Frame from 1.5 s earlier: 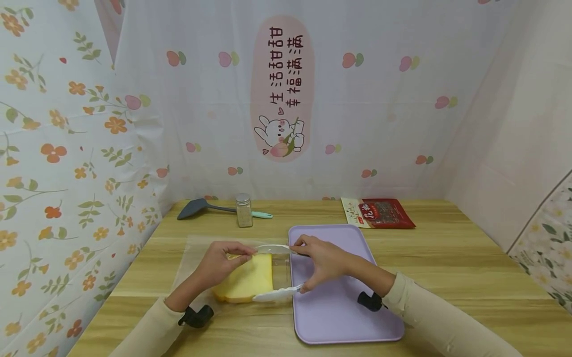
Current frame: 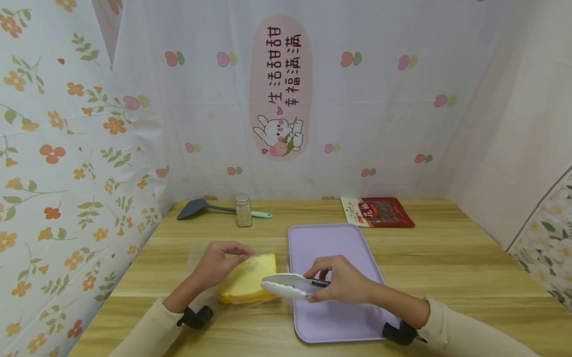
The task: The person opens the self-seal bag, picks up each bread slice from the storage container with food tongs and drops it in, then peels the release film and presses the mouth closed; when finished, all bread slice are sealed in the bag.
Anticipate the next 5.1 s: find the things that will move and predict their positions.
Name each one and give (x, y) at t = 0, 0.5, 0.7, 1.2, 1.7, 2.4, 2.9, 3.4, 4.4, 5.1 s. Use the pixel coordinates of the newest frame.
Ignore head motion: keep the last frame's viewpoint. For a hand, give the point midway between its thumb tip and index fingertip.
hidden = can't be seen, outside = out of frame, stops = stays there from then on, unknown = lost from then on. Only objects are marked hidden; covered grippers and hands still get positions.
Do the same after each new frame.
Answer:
white-tipped metal food tongs: (318, 290) (327, 292) (336, 289) (384, 275) (420, 271) (438, 272) stops
clear self-seal plastic bag: (237, 278) (239, 279) (239, 279) (239, 280) (238, 279) (236, 280) (235, 282) (233, 281) (229, 283) (226, 289)
yellow bread slice: (248, 279) (248, 279) (248, 279) (248, 279) (248, 279) (248, 279) (248, 279) (248, 279) (241, 279) (232, 289)
left hand: (253, 256) (252, 256) (250, 256) (250, 257) (255, 258) (257, 258) (259, 250) (254, 244) (248, 248) (243, 255)
right hand: (308, 293) (316, 295) (325, 290) (373, 273) (409, 265) (430, 264) (431, 266) (400, 265) (275, 327) (265, 352)

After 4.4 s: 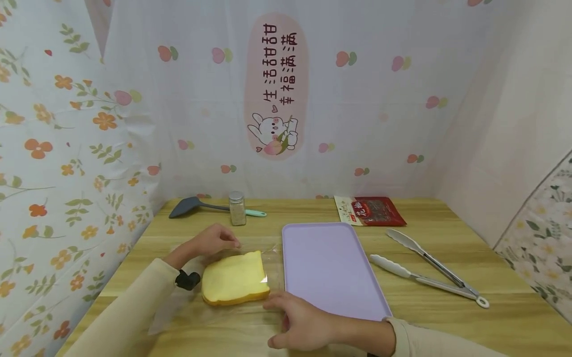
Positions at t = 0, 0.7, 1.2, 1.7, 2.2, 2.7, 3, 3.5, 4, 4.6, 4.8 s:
yellow bread slice: (235, 278) (225, 288) stops
left hand: (242, 247) (237, 254) (259, 243) (268, 250) stops
right hand: (268, 325) (259, 350) (267, 325) (278, 278) (273, 256) (274, 252) (273, 254) (271, 252) (272, 251) (276, 254) (274, 256)

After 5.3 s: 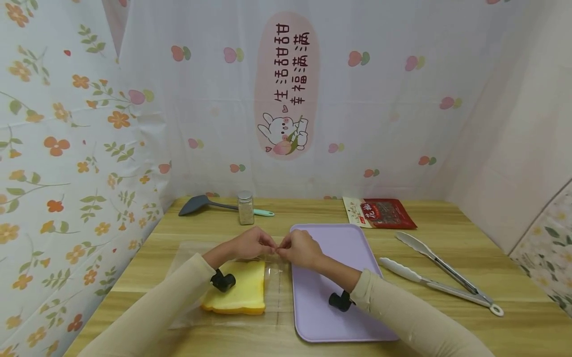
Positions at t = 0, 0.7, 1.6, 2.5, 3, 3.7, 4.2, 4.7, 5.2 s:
thin clear release film strip: hidden hidden hidden hidden (281, 281) (282, 281) (281, 282) (280, 286) (284, 297)
right hand: (280, 253) (281, 254) (282, 250) (282, 250) (282, 251) (288, 249) (286, 259) (284, 275) (293, 290)

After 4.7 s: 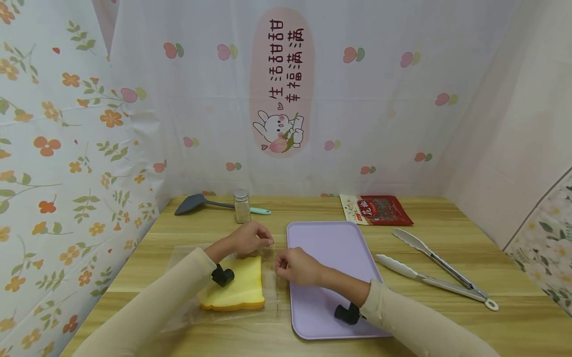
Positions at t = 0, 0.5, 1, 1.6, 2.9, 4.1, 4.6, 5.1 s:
thin clear release film strip: (277, 284) (280, 296) (287, 310) (306, 326) (431, 314) (414, 316) stops
left hand: (274, 244) (274, 243) (274, 243) (272, 241) (272, 241) (265, 243) (261, 247) (260, 246)
right hand: (280, 273) (290, 288) (301, 311) (324, 339) (433, 294) (395, 251) (336, 280) (277, 307)

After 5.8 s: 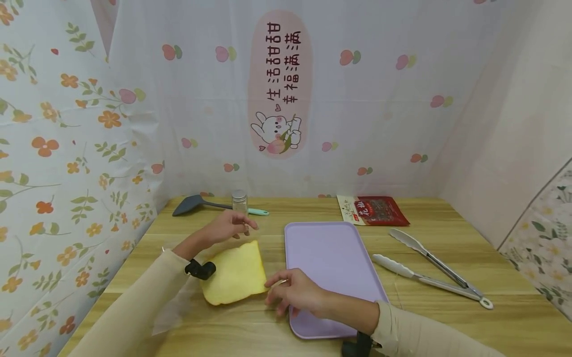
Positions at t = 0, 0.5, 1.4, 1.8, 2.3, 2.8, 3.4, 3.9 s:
clear self-seal plastic bag: (227, 278) (239, 267) (297, 234) (295, 236) (301, 228) (298, 229) (298, 233) (304, 241)
yellow bread slice: (235, 273) (244, 264) (298, 224) (294, 228) (302, 221) (296, 229) (296, 239) (304, 246)
yellow bread slice: hidden (230, 245) (285, 197) (285, 196) (289, 196) (290, 205) (295, 215) (300, 221)
left hand: (254, 228) (248, 218) (254, 198) (253, 194) (259, 194) (265, 193) (261, 190) (260, 196)
right hand: (271, 292) (284, 286) (338, 205) (337, 200) (337, 187) (339, 188) (347, 184) (353, 187)

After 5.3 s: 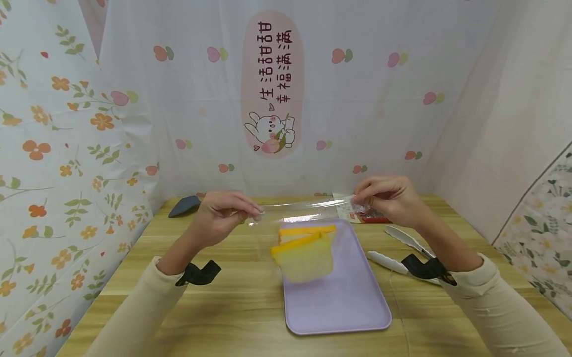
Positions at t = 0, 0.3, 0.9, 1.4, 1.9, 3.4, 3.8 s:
clear self-seal plastic bag: (303, 246) (302, 245) (302, 246) (302, 244) (300, 242) (281, 236) (275, 236)
yellow bread slice: (304, 257) (302, 258) (301, 258) (302, 257) (299, 255) (273, 252) (273, 252)
yellow bread slice: (300, 233) (299, 233) (298, 234) (299, 231) (297, 229) (281, 224) (282, 224)
left hand: (257, 217) (258, 216) (256, 214) (262, 215) (260, 213) (262, 192) (267, 191)
right hand: (365, 202) (364, 204) (361, 205) (363, 204) (362, 201) (338, 208) (295, 204)

